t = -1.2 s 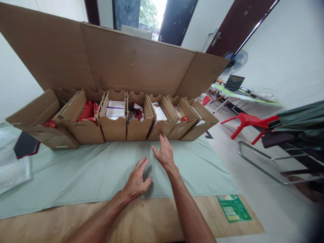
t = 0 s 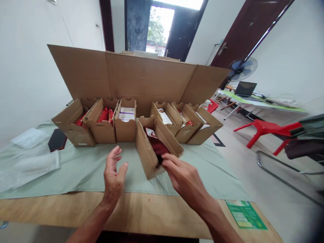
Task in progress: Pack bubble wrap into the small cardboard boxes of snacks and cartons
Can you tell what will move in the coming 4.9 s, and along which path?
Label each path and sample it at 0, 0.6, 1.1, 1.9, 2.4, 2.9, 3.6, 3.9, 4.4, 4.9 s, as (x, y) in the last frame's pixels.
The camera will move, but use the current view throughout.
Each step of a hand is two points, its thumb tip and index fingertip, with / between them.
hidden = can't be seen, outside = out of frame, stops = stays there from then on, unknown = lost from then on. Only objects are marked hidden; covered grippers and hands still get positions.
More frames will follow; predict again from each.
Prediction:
cardboard box of dark red snack packets: (156, 145) (165, 159) (148, 139) stops
long bubble wrap sheet: (38, 164) (38, 164) (38, 164) (51, 166) (127, 198) (117, 184) (139, 207) (166, 227) (137, 213) (139, 221)
left hand: (125, 161)/(118, 148) (137, 176)/(134, 161) (119, 168)/(116, 153) (36, 163)/(39, 167) (126, 192)/(117, 202) (108, 189)/(104, 173) (100, 218)/(100, 192) (114, 234)/(112, 204) (76, 231)/(73, 201) (80, 231)/(77, 226)
right hand: (169, 165)/(160, 167) (179, 178)/(180, 174) (161, 169)/(165, 158) (159, 176)/(159, 170) (117, 223)/(124, 183) (120, 184)/(116, 177) (163, 204)/(148, 201) (218, 223)/(197, 213) (182, 207)/(184, 206) (188, 218)/(188, 220)

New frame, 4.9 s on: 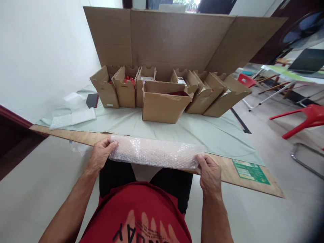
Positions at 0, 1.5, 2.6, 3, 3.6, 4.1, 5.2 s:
long bubble wrap sheet: (156, 153) (158, 145) (161, 137) (159, 140) (159, 141) (163, 137) (160, 137)
left hand: (119, 143)/(116, 144) (134, 145)/(135, 138) (134, 122)/(132, 112) (146, 144)/(148, 133) (135, 159)/(142, 143) (131, 142)/(134, 139) (129, 127)/(126, 129)
right hand: (197, 153)/(196, 158) (187, 147)/(184, 151) (196, 127)/(195, 125) (176, 143)/(175, 135) (199, 160)/(190, 154) (201, 143)/(199, 146) (191, 143)/(195, 142)

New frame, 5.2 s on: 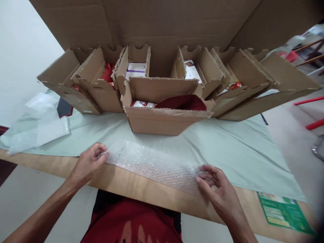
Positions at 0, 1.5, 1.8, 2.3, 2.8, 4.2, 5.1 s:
long bubble wrap sheet: (153, 165) (116, 160) (111, 154) (114, 142) (109, 146) (103, 169) (179, 79)
left hand: (108, 153)/(105, 152) (97, 199)/(111, 188) (93, 181)/(102, 178) (104, 152)/(105, 142) (100, 174)/(107, 167) (96, 177)/(103, 164) (130, 118)/(139, 115)
right hand: (199, 176)/(204, 168) (130, 192)/(128, 180) (134, 195)/(132, 169) (126, 158)/(129, 141) (121, 164)/(111, 163) (110, 173)/(104, 169) (195, 71)/(186, 67)

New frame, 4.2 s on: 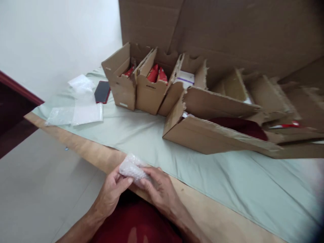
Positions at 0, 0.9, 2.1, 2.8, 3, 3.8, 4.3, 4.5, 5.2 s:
cardboard box of dark red snack packets: (215, 125) (220, 127) (209, 128) (215, 148) (226, 170) (250, 177) (254, 139) (239, 126) (252, 83)
long bubble wrap sheet: (135, 169) (267, 109) (219, 90) stops
left hand: (132, 176)/(133, 163) (189, 129)/(203, 130) unknown
right hand: (145, 176)/(138, 170) (313, 108)/(295, 100) (242, 151)/(239, 141) (226, 177)/(229, 161) (224, 203)/(237, 188) (232, 201)/(243, 178) (211, 176)/(230, 165) (211, 167)/(221, 156) (193, 140)/(195, 128)

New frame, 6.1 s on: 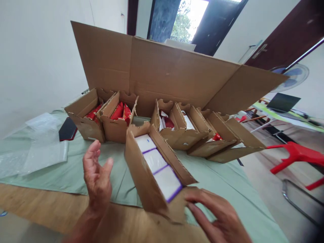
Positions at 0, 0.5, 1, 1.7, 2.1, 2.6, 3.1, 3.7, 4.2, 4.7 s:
cardboard box of white and purple cartons: (154, 170) (177, 183) (171, 152) (167, 147) (167, 149) stops
short bubble wrap sheet: (45, 130) (45, 130) (45, 130) (45, 130) (45, 130) (41, 142) (46, 160) (132, 191) (129, 189) (137, 206)
left hand: (111, 157)/(96, 143) (130, 192)/(132, 171) (141, 160)/(138, 149) (138, 161)/(136, 147) (122, 227)/(132, 198) (39, 159)/(46, 157) (47, 170)/(54, 167) (127, 221)/(134, 203) (108, 208)/(114, 189) (109, 197)/(116, 187)
right hand: (188, 200)/(183, 199) (190, 207)/(191, 202) (176, 174)/(176, 167) (175, 175)/(175, 167) (176, 173)/(177, 166) (176, 171)/(176, 166) unknown

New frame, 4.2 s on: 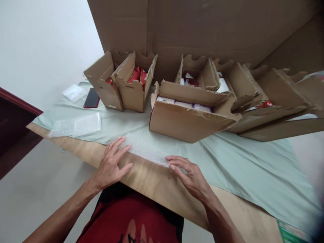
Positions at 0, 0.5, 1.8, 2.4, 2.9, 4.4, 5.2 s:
short bubble wrap sheet: (146, 150) (153, 163) (158, 163) (159, 165) (161, 162) (224, 80) (185, 108)
left hand: (128, 160)/(132, 147) (129, 154)/(135, 148) (145, 173)/(151, 158) (130, 172)/(136, 169) (133, 153)/(134, 148) (165, 96)/(167, 88) (159, 105)/(157, 106)
right hand: (171, 165)/(166, 168) (174, 160)/(178, 167) (174, 173)/(173, 160) (189, 189)/(184, 183) (186, 168)/(192, 155) (273, 109)/(260, 95) (218, 114)/(207, 116)

